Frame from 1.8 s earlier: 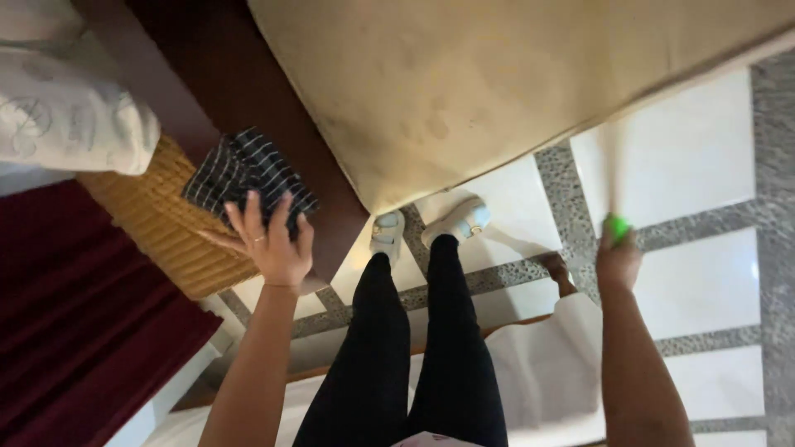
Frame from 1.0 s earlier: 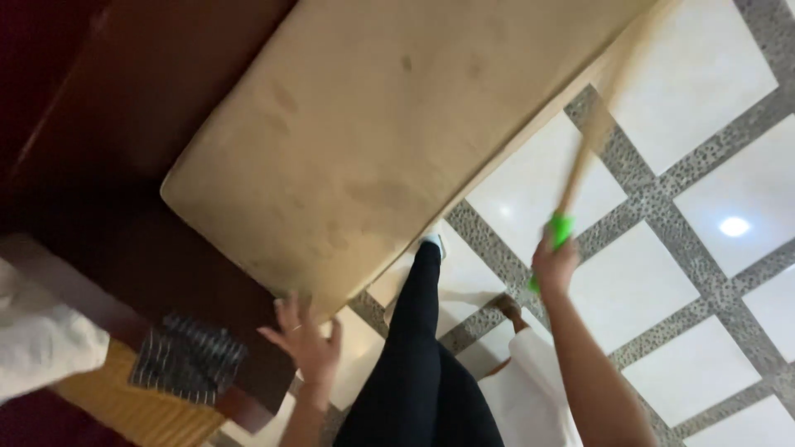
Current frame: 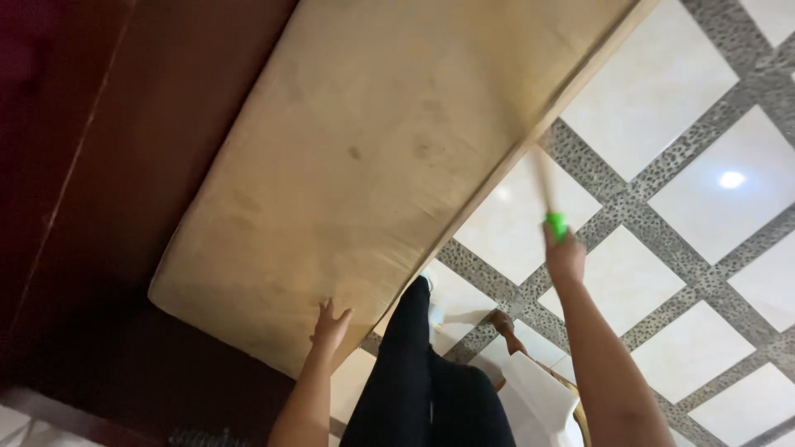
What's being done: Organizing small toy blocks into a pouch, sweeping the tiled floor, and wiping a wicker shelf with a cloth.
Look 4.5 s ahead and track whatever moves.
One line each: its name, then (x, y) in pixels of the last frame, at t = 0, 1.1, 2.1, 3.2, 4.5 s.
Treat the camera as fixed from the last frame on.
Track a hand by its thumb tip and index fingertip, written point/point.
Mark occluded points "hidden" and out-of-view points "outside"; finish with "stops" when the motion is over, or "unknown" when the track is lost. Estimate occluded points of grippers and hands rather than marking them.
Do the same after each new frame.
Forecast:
stick broom with green handle: (533, 139) outside outside outside (633, 103)
left hand: (353, 309)/(329, 296) (460, 196)/(437, 180) (492, 137)/(467, 122) (510, 145)/(489, 135) (394, 278)/(382, 262)
right hand: (543, 227)/(559, 233) (673, 104)/(683, 103) outside outside (536, 183)/(514, 195)

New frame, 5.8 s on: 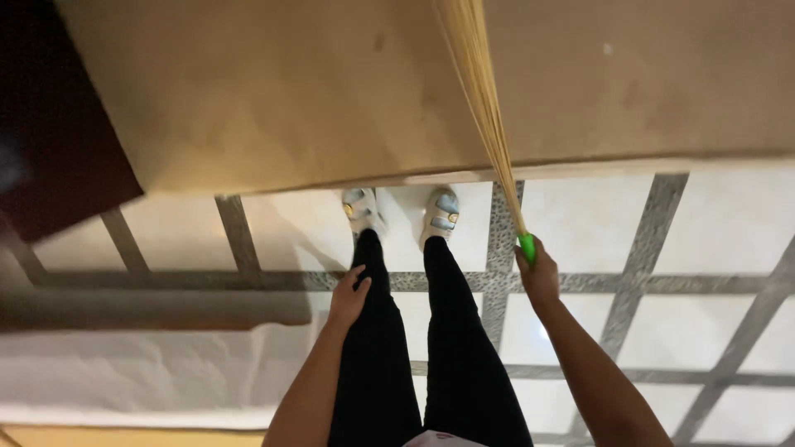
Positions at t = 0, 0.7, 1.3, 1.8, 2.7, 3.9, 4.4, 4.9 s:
stick broom with green handle: (486, 112) (278, 238) (485, 205) (570, 202) (510, 239) outside outside outside
left hand: (369, 279)/(361, 265) (378, 328)/(373, 316) (381, 353)/(377, 342) (413, 358)/(406, 348) (431, 371)/(423, 362) (3, 446)/(33, 395) (67, 383)/(94, 361) outside
right hand: (512, 253)/(520, 240) (403, 255)/(403, 234) (566, 241)/(595, 215) (675, 234)/(712, 212) (623, 263)/(640, 231) (50, 434)/(70, 405) outside outside

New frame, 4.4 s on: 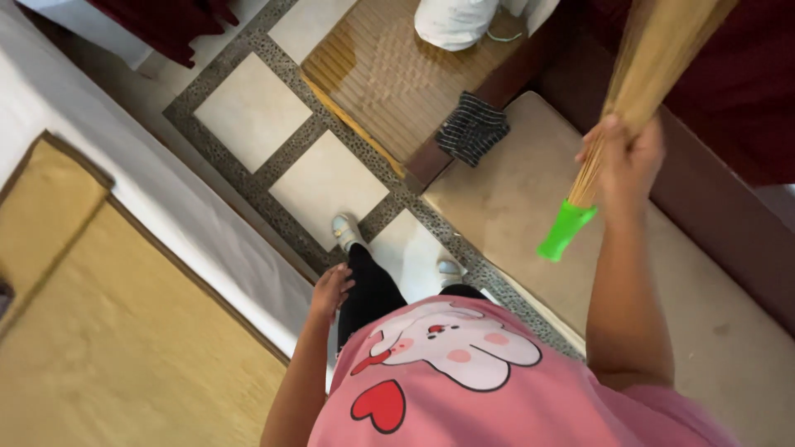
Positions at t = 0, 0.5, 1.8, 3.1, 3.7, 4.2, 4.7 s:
stick broom with green handle: (636, 93) (529, 0) outside outside stops
black checkered cloth: (472, 128) (472, 128) (472, 128) (469, 119) (385, 240) (413, 253) (419, 202)
left hand: (341, 267)/(344, 264) (227, 187)/(232, 190) (299, 46)/(300, 50) (325, 44)/(329, 47) (396, 110)/(404, 111) (480, 228)/(499, 219) unknown
right hand: (612, 113)/(612, 110) outside outside (441, 121)/(481, 122) (383, 237)/(384, 241) (408, 251)/(410, 255) (417, 199)/(417, 195)

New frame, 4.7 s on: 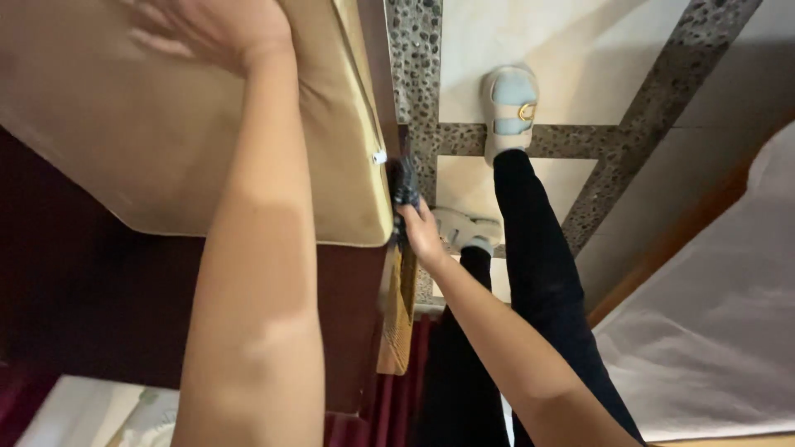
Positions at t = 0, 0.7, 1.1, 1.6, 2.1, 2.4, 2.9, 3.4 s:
black checkered cloth: (402, 189) (400, 154) (387, 54) outside (401, 121) outside outside outside
right hand: (402, 201)/(397, 190) (397, 150)/(396, 143) (391, 83)/(385, 74) outside (403, 110)/(411, 118) outside outside outside

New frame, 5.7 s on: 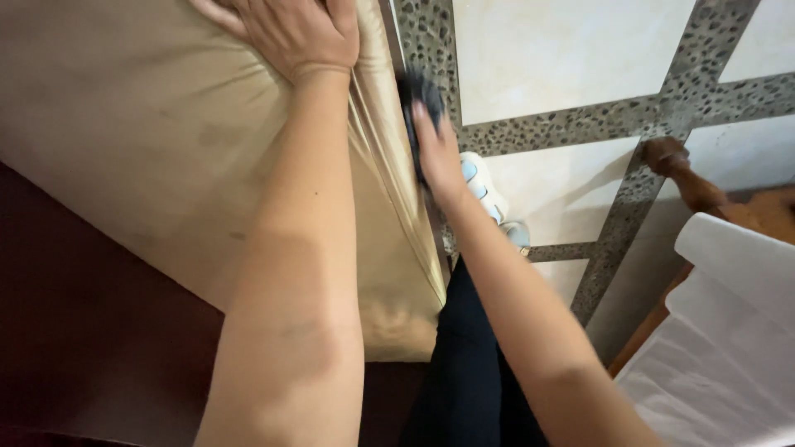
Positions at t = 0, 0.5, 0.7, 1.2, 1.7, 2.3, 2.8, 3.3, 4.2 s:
black checkered cloth: (421, 109) (410, 53) (414, 68) (428, 121) (415, 48) (423, 85) (414, 101) outside outside
right hand: (421, 111)/(415, 106) (404, 55)/(400, 54) (409, 73)/(408, 64) (429, 128)/(426, 120) (417, 49)/(406, 61) (417, 65)/(413, 81) (414, 73)/(405, 100) outside outside

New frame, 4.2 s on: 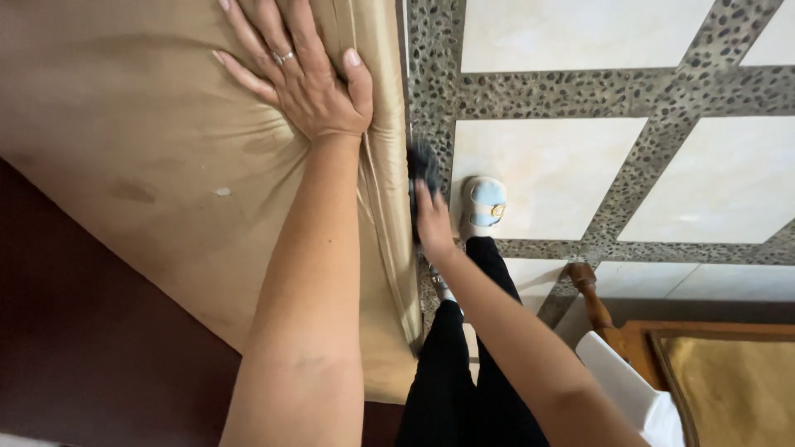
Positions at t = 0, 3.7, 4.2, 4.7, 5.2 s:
black checkered cloth: (422, 176) outside outside outside hidden
right hand: (421, 179)/(424, 176) outside outside outside unknown

